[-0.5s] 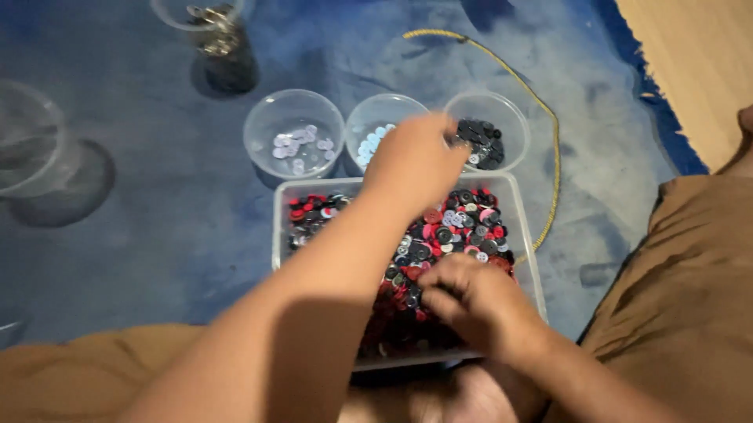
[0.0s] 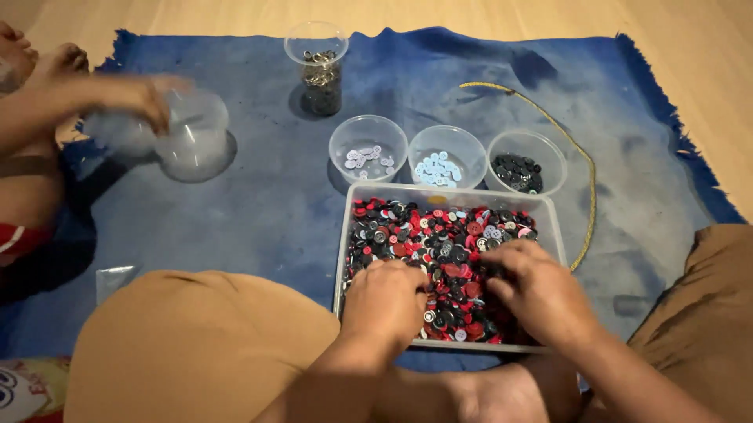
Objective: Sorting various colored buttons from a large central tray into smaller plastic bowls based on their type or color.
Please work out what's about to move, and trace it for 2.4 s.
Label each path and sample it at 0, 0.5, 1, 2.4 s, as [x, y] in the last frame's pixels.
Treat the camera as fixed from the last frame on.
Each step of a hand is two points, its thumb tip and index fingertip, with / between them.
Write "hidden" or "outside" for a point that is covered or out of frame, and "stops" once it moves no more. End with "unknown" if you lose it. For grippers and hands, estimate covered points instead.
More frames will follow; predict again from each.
right hand: [496, 286]/[484, 260] [453, 314]/[439, 291] [447, 327]/[448, 315] [505, 262]/[488, 257]

